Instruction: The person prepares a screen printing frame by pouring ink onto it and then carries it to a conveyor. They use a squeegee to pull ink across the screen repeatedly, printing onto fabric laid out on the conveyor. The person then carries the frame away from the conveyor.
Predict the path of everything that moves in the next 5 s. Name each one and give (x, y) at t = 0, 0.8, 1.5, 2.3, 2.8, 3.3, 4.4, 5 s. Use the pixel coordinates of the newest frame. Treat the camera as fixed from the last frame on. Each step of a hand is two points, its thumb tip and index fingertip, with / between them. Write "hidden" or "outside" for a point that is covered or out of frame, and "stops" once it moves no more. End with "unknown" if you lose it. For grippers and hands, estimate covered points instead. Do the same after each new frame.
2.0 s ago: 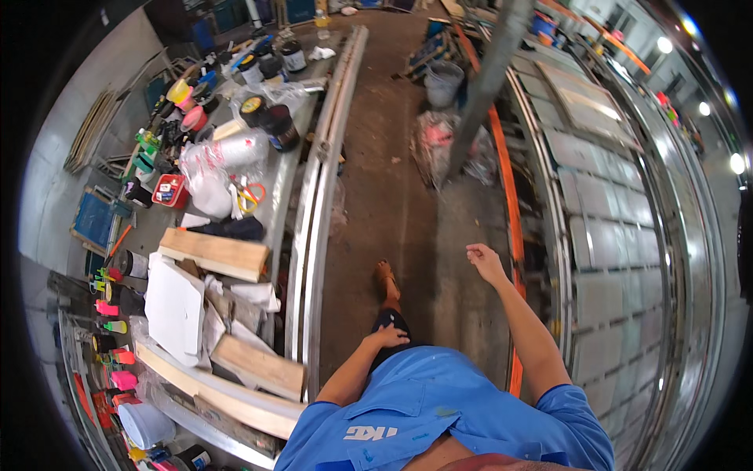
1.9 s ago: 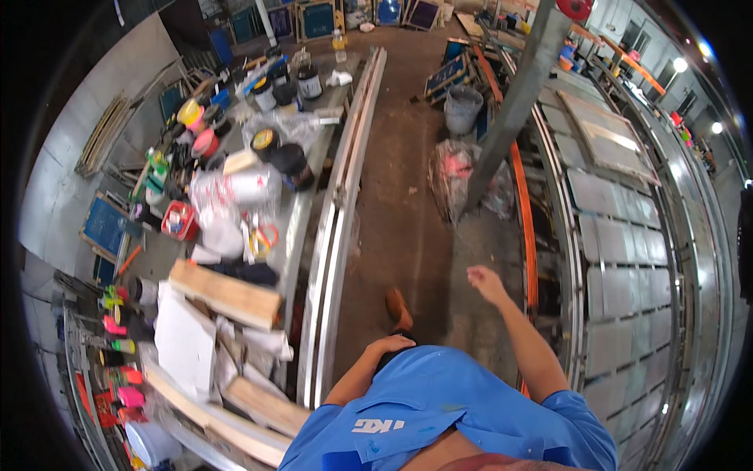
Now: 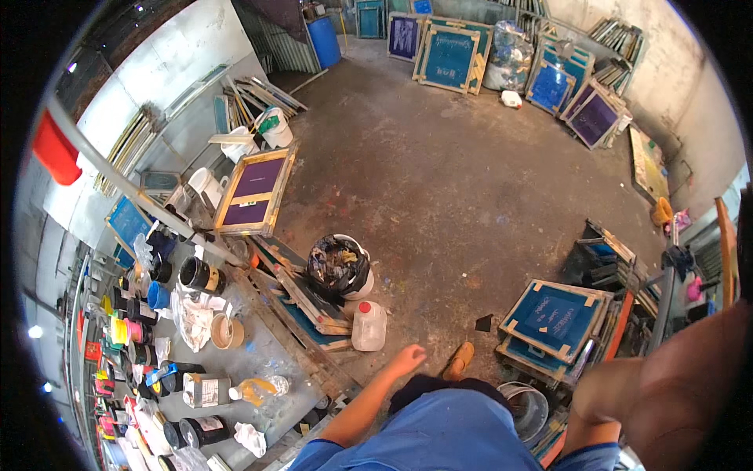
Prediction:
left hand: (425, 355)/(423, 350) (386, 211)/(385, 217) (319, 167)/(317, 170) (279, 183)/(273, 184) (285, 185)/(283, 188) (281, 177)/(285, 179) (293, 148)/(293, 152) (281, 183)/(286, 182)
right hand: (551, 421)/(571, 387) (483, 235)/(485, 233) (406, 102)/(408, 105) (347, 110)/(350, 112) (266, 130)/(269, 131) (237, 157)/(237, 161) (219, 193)/(221, 196) (216, 196)/(218, 199)

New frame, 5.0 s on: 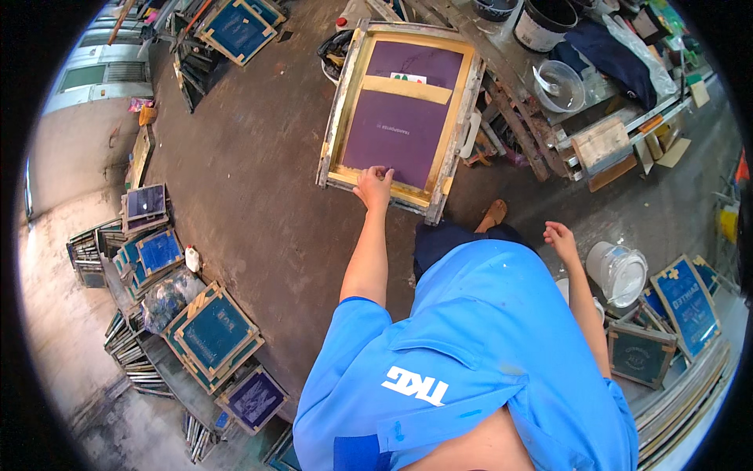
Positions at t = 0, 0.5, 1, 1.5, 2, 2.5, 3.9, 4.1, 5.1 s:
left hand: (390, 172)/(382, 172) (361, 186)/(359, 190) (384, 179)/(376, 174) (393, 167)/(389, 167) (365, 194)/(360, 194) (389, 169)/(381, 171) (327, 223)/(327, 223) (349, 158)/(382, 150) (498, 117)/(508, 130)
right hand: (547, 229)/(545, 224) (541, 265)/(539, 263) (538, 221)/(536, 217) (547, 279)/(546, 276) (542, 233)/(540, 229) (544, 256)/(542, 253) (530, 232)/(528, 230) (529, 235)/(527, 233) (561, 253)/(559, 247)

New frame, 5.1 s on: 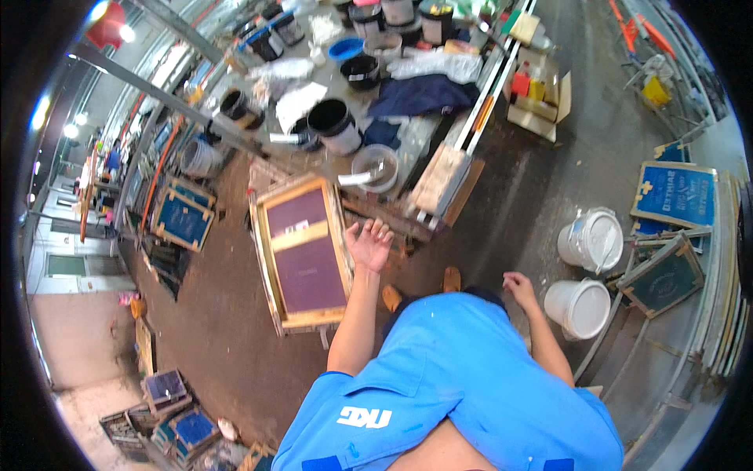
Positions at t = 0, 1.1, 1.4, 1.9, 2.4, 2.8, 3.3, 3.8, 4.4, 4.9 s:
clear plastic ink cup: (375, 168) (375, 168) (375, 168) (370, 172) (369, 250) (337, 278) (345, 275) (352, 290) (333, 305) (330, 304)
white stirring spatula: (358, 178) (358, 178) (358, 178) (354, 181) (354, 250) (330, 284) (332, 271) (333, 287) (317, 300) (322, 317)
left hand: (348, 228)/(362, 231) (379, 240)/(377, 234) (377, 235)/(378, 230) (389, 186)/(348, 177) (393, 253)/(364, 233) (365, 290)/(326, 271) (365, 296)/(325, 261) (369, 311)/(335, 270) (354, 320)/(315, 289) (351, 317)/(312, 290)
right hand: (500, 278)/(498, 275) (459, 253)/(451, 250) (464, 248)/(456, 245) (459, 246)/(449, 242) (360, 254)/(348, 234) (340, 274)/(336, 267) (366, 275)/(346, 275) (368, 288)/(346, 290) (339, 304)/(332, 298) (340, 307)/(333, 301)

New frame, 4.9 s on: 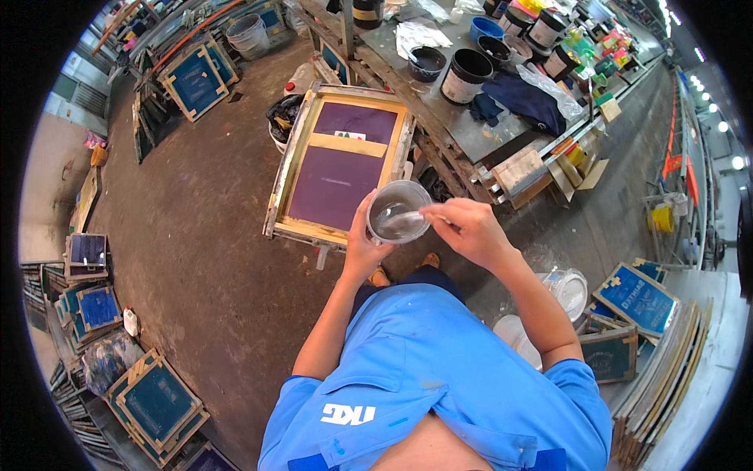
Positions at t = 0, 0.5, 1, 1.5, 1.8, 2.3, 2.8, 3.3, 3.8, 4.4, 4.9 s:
clear plastic ink cup: (399, 213) (394, 212) (377, 213) (367, 208) (372, 205) (351, 210) (326, 212) (325, 214) (303, 203) (315, 198) (302, 204)
white stirring spatula: (407, 218) (408, 197) (382, 196) (383, 205) (374, 187) (352, 222) (344, 197) (363, 198) (370, 199) (354, 188) (324, 188)
left hand: (401, 239)/(376, 191) (395, 239)/(369, 188) (380, 242)/(355, 191) (377, 238)/(347, 193) (378, 233)/(348, 188) (359, 240)/(333, 190) (330, 241)/(303, 195) (316, 237)/(312, 198) (295, 229)/(303, 189) (301, 226)/(301, 180) (305, 229)/(280, 190)
right hand: (436, 217)/(432, 207) (441, 222)/(424, 212) (413, 209)/(395, 202) (400, 202)/(397, 197) (389, 205)/(382, 198) (376, 230)/(360, 228) (365, 193)/(354, 190) (377, 201)/(372, 195) (379, 203)/(374, 198) (352, 193)/(348, 188) (333, 194)/(323, 191)

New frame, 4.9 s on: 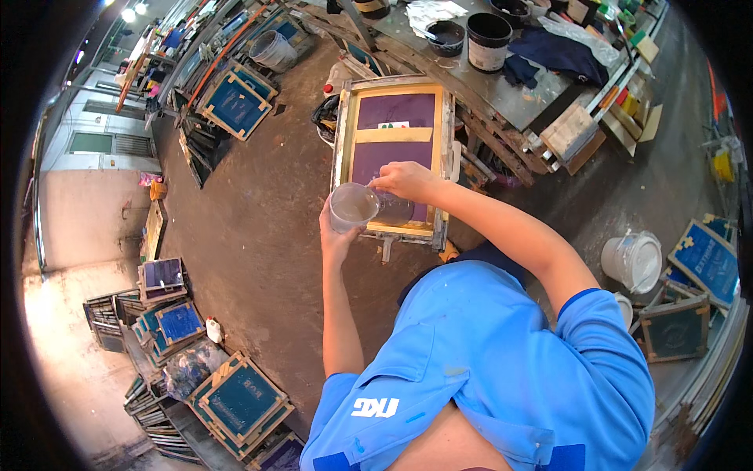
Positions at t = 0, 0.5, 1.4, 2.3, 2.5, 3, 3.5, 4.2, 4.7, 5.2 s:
purple screen printing frame: (393, 155) (393, 155) (393, 155) (393, 155) (393, 155) (393, 155) (393, 155) (393, 155) (412, 160) (327, 174)
clear plastic ink cup: (353, 206) (346, 208) (378, 210) (507, 101) (514, 90) stops
white stirring spatula: (368, 188) (364, 197) (388, 200) (516, 85) (518, 72) stops
wooden squeegee: (572, 135) (572, 135) (572, 135) (572, 135) (572, 135) (488, 182) (383, 322) (319, 332) (282, 296) (233, 260)
left hand: (363, 227)/(333, 195) (362, 227)/(330, 200) (395, 227)/(367, 201) (505, 129)/(471, 100) (499, 123)/(461, 102) (440, 194)/(453, 197) (378, 312)/(401, 305) (333, 330)/(344, 328) (292, 300)/(304, 304) (238, 262)/(259, 255)
right hand: (383, 190)/(374, 189) (387, 198)/(378, 197) (400, 184)/(400, 183) (581, 172)/(576, 174) (567, 156)/(562, 158) (506, 201)/(509, 195) (411, 341)/(423, 337) (414, 231)/(423, 240) (467, 154)/(472, 162) (374, 177)/(378, 179)

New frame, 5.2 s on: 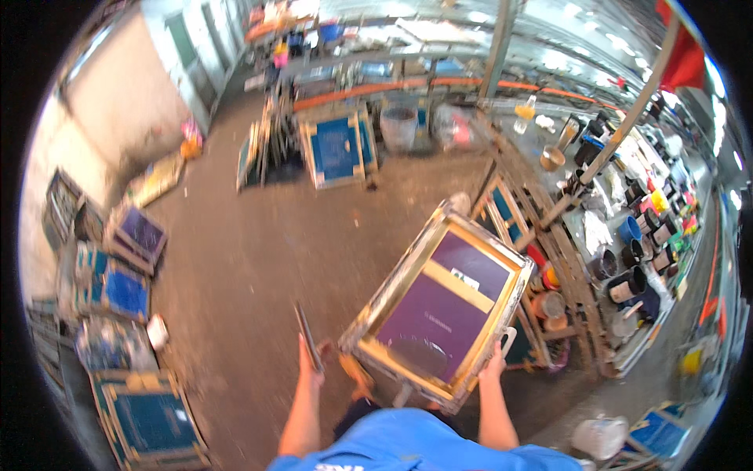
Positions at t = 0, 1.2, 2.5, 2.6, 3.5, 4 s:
purple screen printing frame: (441, 306) (378, 112) (541, 91) (547, 89) (594, 91) (603, 85)
wooden squeegee: (308, 338) (308, 106) (505, 71) (512, 72) (569, 75) (578, 68)
left hand: (298, 336)/(323, 340) (296, 112)/(308, 123) (504, 69)/(504, 79) (511, 70)/(511, 81) (568, 72)/(570, 79) (575, 65)/(576, 71)
right hand: (498, 340)/(491, 339) (425, 112)/(429, 116) (558, 121)/(562, 132) (565, 118)/(569, 129) (605, 108)/(606, 112) (617, 97)/(617, 99)

